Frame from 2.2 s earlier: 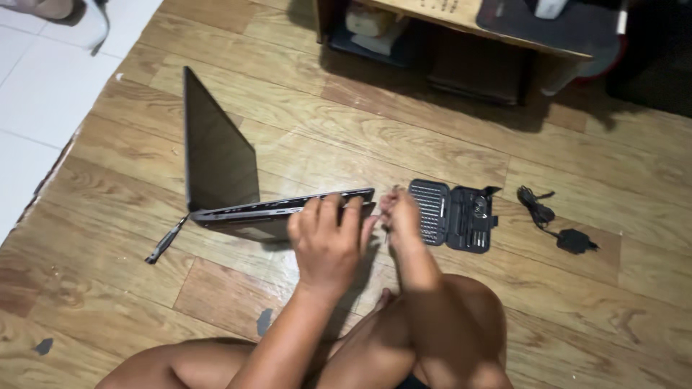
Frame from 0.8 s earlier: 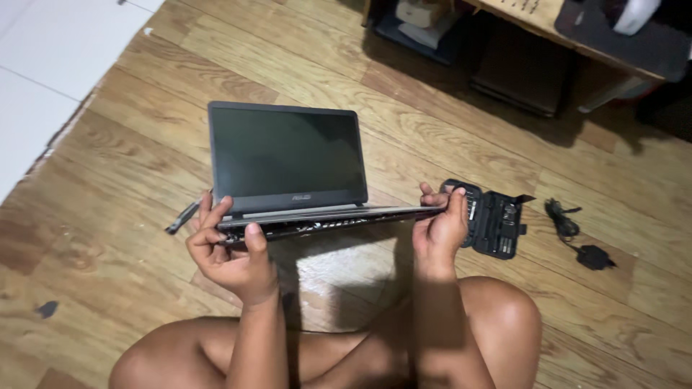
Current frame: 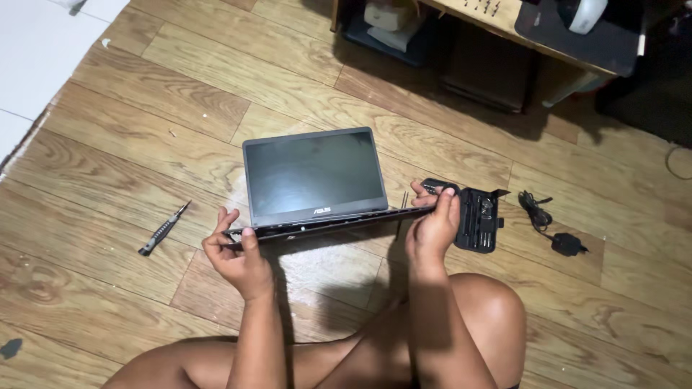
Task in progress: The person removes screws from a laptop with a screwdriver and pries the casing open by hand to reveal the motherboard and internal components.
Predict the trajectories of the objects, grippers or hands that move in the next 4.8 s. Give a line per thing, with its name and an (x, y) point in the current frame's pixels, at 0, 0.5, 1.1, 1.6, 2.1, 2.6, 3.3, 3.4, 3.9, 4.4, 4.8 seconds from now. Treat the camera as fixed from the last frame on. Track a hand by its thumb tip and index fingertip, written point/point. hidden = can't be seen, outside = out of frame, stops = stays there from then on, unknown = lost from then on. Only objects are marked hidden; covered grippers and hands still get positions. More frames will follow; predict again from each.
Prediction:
silver ASUS laptop: (322, 200) (336, 197) (336, 196) (340, 195) (357, 199) (343, 210) (292, 201) (292, 201) (279, 195) (254, 208) (254, 208)
left hand: (247, 228)/(228, 237) (331, 218)/(308, 224) (425, 214)/(402, 201) (418, 222)/(399, 213) (355, 262)/(304, 251) (261, 289)/(233, 274) (203, 266)/(193, 272) (200, 264)/(194, 272) (196, 254)/(194, 262) (192, 256)/(184, 268) (194, 253)/(183, 271)
right hand: (455, 190)/(439, 188) (433, 192)/(423, 192) (408, 200)/(400, 201) (404, 195)/(397, 198) (420, 180)/(407, 183) (404, 192)/(401, 191) (332, 167)/(339, 166) (332, 167)/(340, 163) (254, 231)/(244, 220) (213, 255)/(214, 243) (229, 258)/(224, 247)

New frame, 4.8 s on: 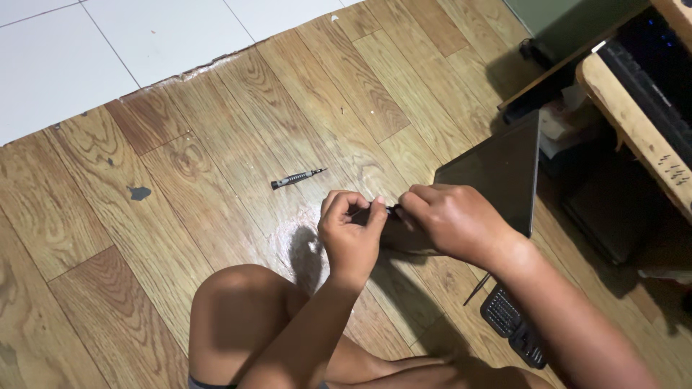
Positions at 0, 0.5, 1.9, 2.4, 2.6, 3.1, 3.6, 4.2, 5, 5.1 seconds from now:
left hand: (382, 201)/(366, 208) (374, 202)/(360, 210) (413, 232)/(406, 216) (416, 230)/(406, 216) (416, 233)/(406, 218) (440, 243)/(433, 219) (442, 240)/(440, 221) stops
right hand: (411, 221)/(414, 211) (423, 234)/(426, 223) (427, 225)/(435, 215) (448, 228)/(444, 219) (453, 237)/(455, 228) (475, 231)/(489, 225) (466, 235)/(471, 225) (504, 244)/(495, 231) (482, 242)/(484, 230) (492, 243)/(493, 234)

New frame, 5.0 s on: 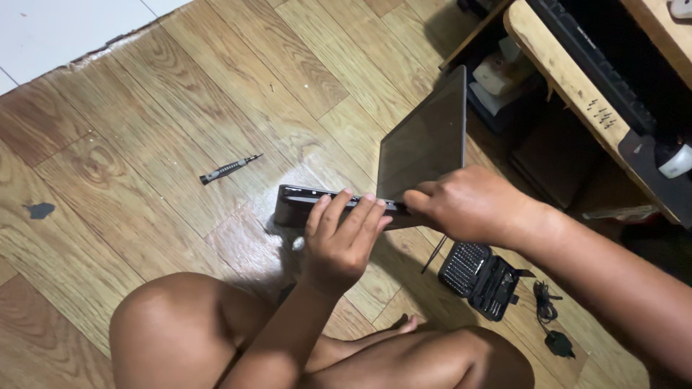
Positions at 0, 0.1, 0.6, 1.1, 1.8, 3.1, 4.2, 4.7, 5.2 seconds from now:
silver ASUS laptop: (398, 178) (396, 180) (402, 180) (418, 179) (434, 181) (431, 209) (415, 204) (422, 229) (368, 166)
small dark pry pick: hidden hidden (485, 184) (434, 243) (427, 248) (424, 236) hidden hidden hidden
left hand: (386, 220)/(379, 202) (385, 221)/(378, 203) (384, 220)/(377, 202) (396, 223)/(393, 202) (400, 222)/(402, 202) (344, 184)/(342, 169) (281, 214)/(286, 212) (283, 196)/(307, 211) (250, 180)/(261, 171)
right hand: (423, 217)/(424, 204) (433, 217)/(433, 207) (494, 193)/(492, 184) (444, 246)/(438, 246) (438, 250)/(435, 245) (429, 241)/(425, 242) (487, 212)/(475, 204) (513, 253)/(496, 243) (442, 172)/(434, 172)

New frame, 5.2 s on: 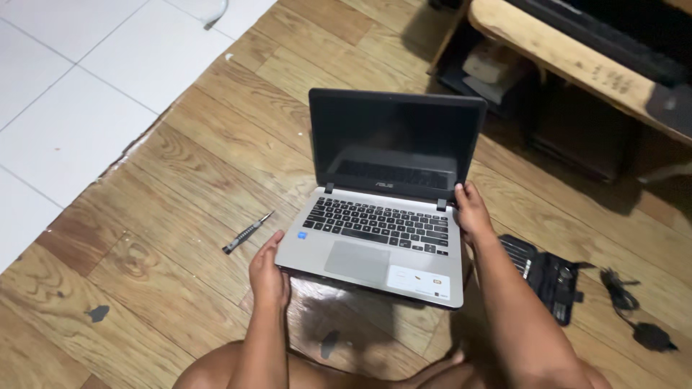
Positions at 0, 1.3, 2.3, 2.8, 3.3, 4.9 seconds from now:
silver ASUS laptop: (382, 200) (378, 209) (373, 212) (374, 210) (386, 212) (390, 204)
left hand: (274, 245)/(282, 233) (301, 248)/(302, 241) (297, 262)/(308, 260) (288, 263)/(302, 261) (297, 264)/(301, 271) (494, 304)/(474, 266)
right hand: (458, 185)/(451, 186) (372, 298)/(366, 268) (384, 285)/(371, 266) (378, 289)/(374, 267) (390, 293)/(395, 281) (658, 178)/(682, 158)

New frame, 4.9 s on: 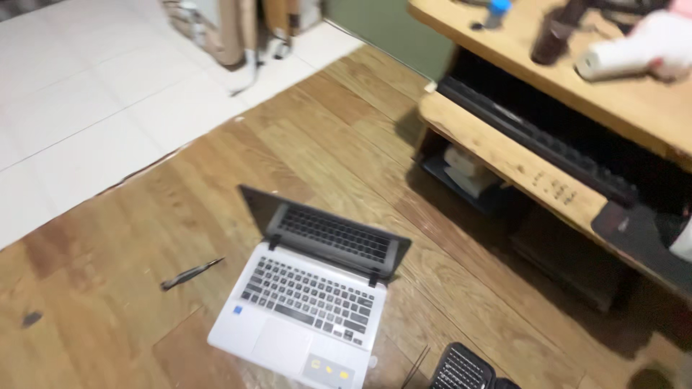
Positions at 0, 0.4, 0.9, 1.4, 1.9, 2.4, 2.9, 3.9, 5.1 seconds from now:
white and green portable LED lamp: hidden (329, 384) (107, 267) (117, 252) (91, 250) (74, 286) outside (41, 381) outside
left hand: outside/(396, 360) outside/(295, 351) (123, 278)/(100, 269) (129, 263)/(109, 250) (78, 267)/(83, 211) (77, 306)/(67, 264) outside/(24, 372) outside/(16, 361) (196, 362)/(192, 321)
right hand: (628, 285)/(657, 265) outside/(341, 354) (101, 311)/(136, 259) (166, 372)/(178, 341) (166, 380)/(174, 353) (161, 381)/(166, 359) outside/(159, 380) outside/(167, 378) (218, 345)/(236, 324)

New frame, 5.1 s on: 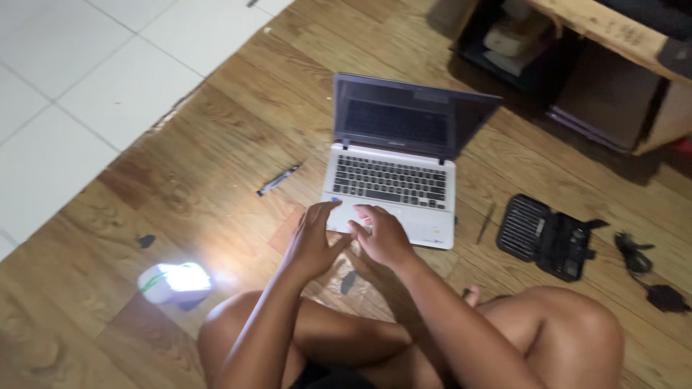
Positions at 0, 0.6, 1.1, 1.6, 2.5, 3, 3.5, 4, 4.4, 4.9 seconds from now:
silver ASUS laptop: (395, 162) (407, 166) (407, 158) (406, 154) (406, 146) (415, 144) (418, 144) (428, 143) (437, 142) (445, 142)
left hand: (348, 234)/(332, 202) (325, 223)/(323, 220) (315, 217)/(323, 211) (330, 210)/(329, 209) (331, 196)/(328, 190) (379, 212)/(374, 207) (376, 217)/(375, 211) (382, 205)/(380, 204) (379, 203)/(376, 202) (379, 203)/(374, 196)
right hand: (353, 224)/(359, 209) (451, 220)/(454, 228) (469, 211)/(456, 223) (505, 201)/(474, 208) (460, 197)/(461, 189) (464, 188)/(468, 184) (466, 182)/(470, 179) (464, 182)/(469, 179) stops

